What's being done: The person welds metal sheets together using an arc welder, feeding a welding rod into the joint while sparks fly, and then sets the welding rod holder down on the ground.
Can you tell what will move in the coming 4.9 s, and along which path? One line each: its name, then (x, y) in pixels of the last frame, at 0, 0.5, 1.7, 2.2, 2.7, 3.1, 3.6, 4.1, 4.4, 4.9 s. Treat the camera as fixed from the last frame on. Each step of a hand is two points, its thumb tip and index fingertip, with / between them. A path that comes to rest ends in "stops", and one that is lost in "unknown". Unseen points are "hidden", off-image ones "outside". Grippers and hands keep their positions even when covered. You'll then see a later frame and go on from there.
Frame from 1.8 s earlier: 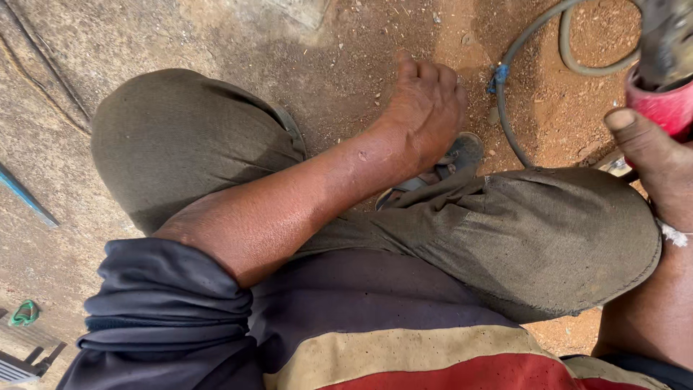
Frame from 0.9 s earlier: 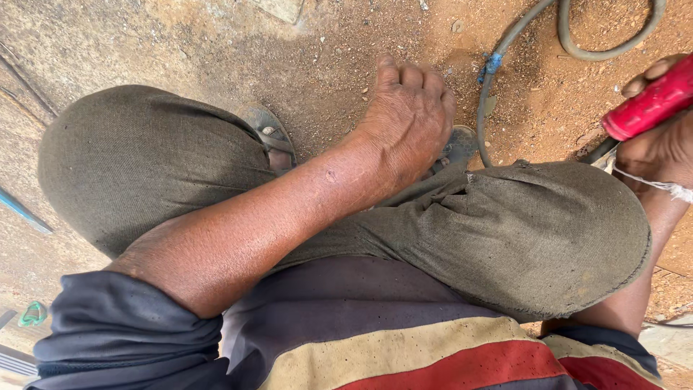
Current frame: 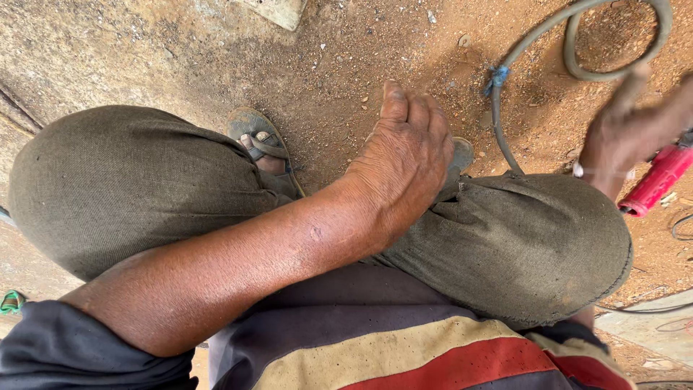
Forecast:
red welding electrode holder with rod: (660, 178) (660, 178) (660, 178) (660, 178) (660, 178) outside outside (689, 216) (641, 192) (657, 183)
metal-handled hammer: hidden (577, 2) hidden hidden hidden outside stops
left hand: (404, 180)/(426, 121) (408, 185)/(416, 127) (378, 172)/(403, 104) (394, 163)/(416, 100) (398, 159)/(421, 94) (402, 149)/(421, 91) (394, 154)/(414, 94) (437, 138)/(455, 95) (471, 103)/(487, 48) (477, 100)/(483, 40)
right hand: (636, 75)/(679, 57) outside unknown

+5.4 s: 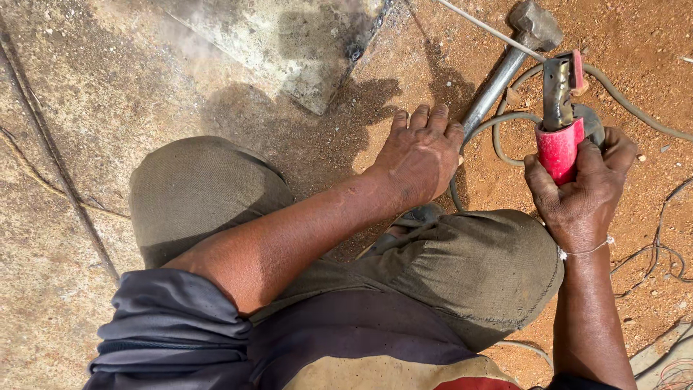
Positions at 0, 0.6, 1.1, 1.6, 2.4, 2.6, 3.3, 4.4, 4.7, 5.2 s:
red welding electrode holder with rod: (560, 141) (565, 139) (554, 143) (478, 155) (555, 147) (546, 155) (615, 160) (602, 157) (595, 150) (581, 155)
right hand: (533, 166)/(568, 155) (531, 165)/(564, 151) (530, 163)/(563, 148) (530, 155)/(543, 145) (547, 159)/(568, 155) (532, 163)/(567, 132) (536, 165)/(562, 139) (535, 163)/(556, 148) (543, 158)/(551, 156) (537, 162)/(551, 158)

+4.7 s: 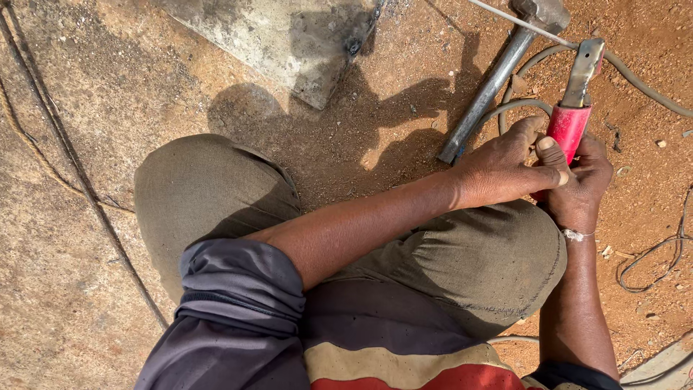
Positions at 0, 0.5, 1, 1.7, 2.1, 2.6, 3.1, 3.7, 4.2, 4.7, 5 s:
red welding electrode holder with rod: (568, 122) (567, 124) (562, 125) (558, 123) (562, 124) (560, 125) (558, 124) (557, 124) (555, 125) stops
right hand: (543, 142)/(551, 140) (536, 146)/(551, 141) (532, 146)/(548, 139) (529, 143)/(548, 138) (532, 143)/(549, 134) (530, 144)/(552, 131) (529, 143)/(551, 129) (529, 146)/(553, 127) stops

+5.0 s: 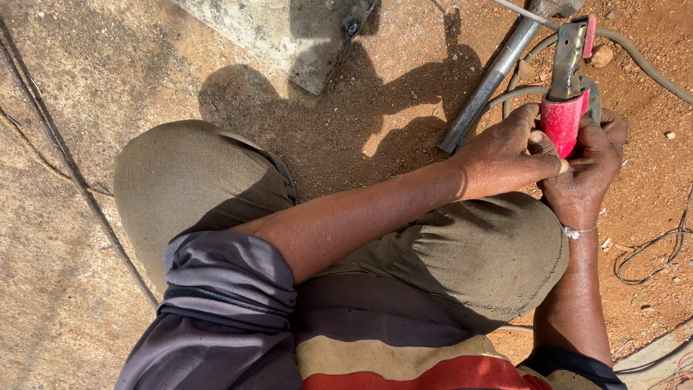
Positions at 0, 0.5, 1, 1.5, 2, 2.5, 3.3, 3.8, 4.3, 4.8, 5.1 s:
red welding electrode holder with rod: (561, 116) (561, 114) (564, 113) (561, 110) (581, 113) (566, 106) (569, 109) (575, 115) (565, 114) stops
right hand: (531, 137)/(561, 119) (531, 136)/(557, 120) (531, 135)/(557, 118) (528, 131)/(553, 119) (545, 129)/(562, 125) (536, 126)/(546, 119) (536, 131)/(556, 122) (538, 131)/(557, 127) (536, 131)/(555, 119) stops

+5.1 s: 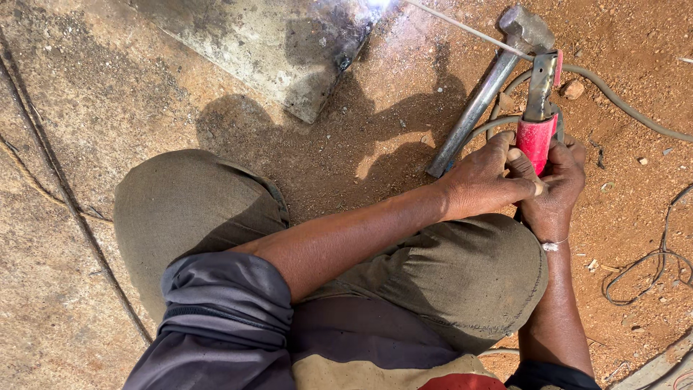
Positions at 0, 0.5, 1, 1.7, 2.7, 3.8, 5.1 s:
left hand: (539, 191)/(522, 142) (542, 191)/(523, 146) (540, 192)/(520, 143) (538, 192)/(522, 151) (536, 189)/(522, 148) (536, 184)/(511, 127) (535, 189)/(521, 158)

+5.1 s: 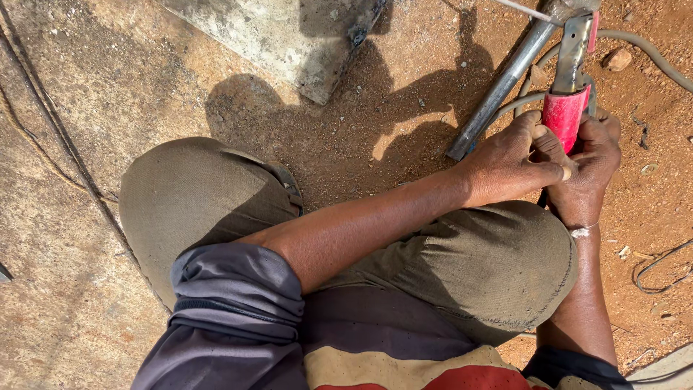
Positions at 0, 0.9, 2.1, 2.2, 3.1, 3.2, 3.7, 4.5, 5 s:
red welding electrode holder with rod: (564, 112) (560, 99) (553, 102) stops
left hand: (563, 176)/(549, 142) (558, 163)/(536, 101) (555, 167)/(533, 113) (557, 169)/(535, 118) (555, 172)/(533, 122) (555, 172)/(534, 119) (558, 172)/(541, 114) (556, 172)/(536, 119) (552, 171)/(535, 123)
right hand: (536, 125)/(553, 120) (530, 116)/(542, 110) (528, 119)/(542, 117) stops

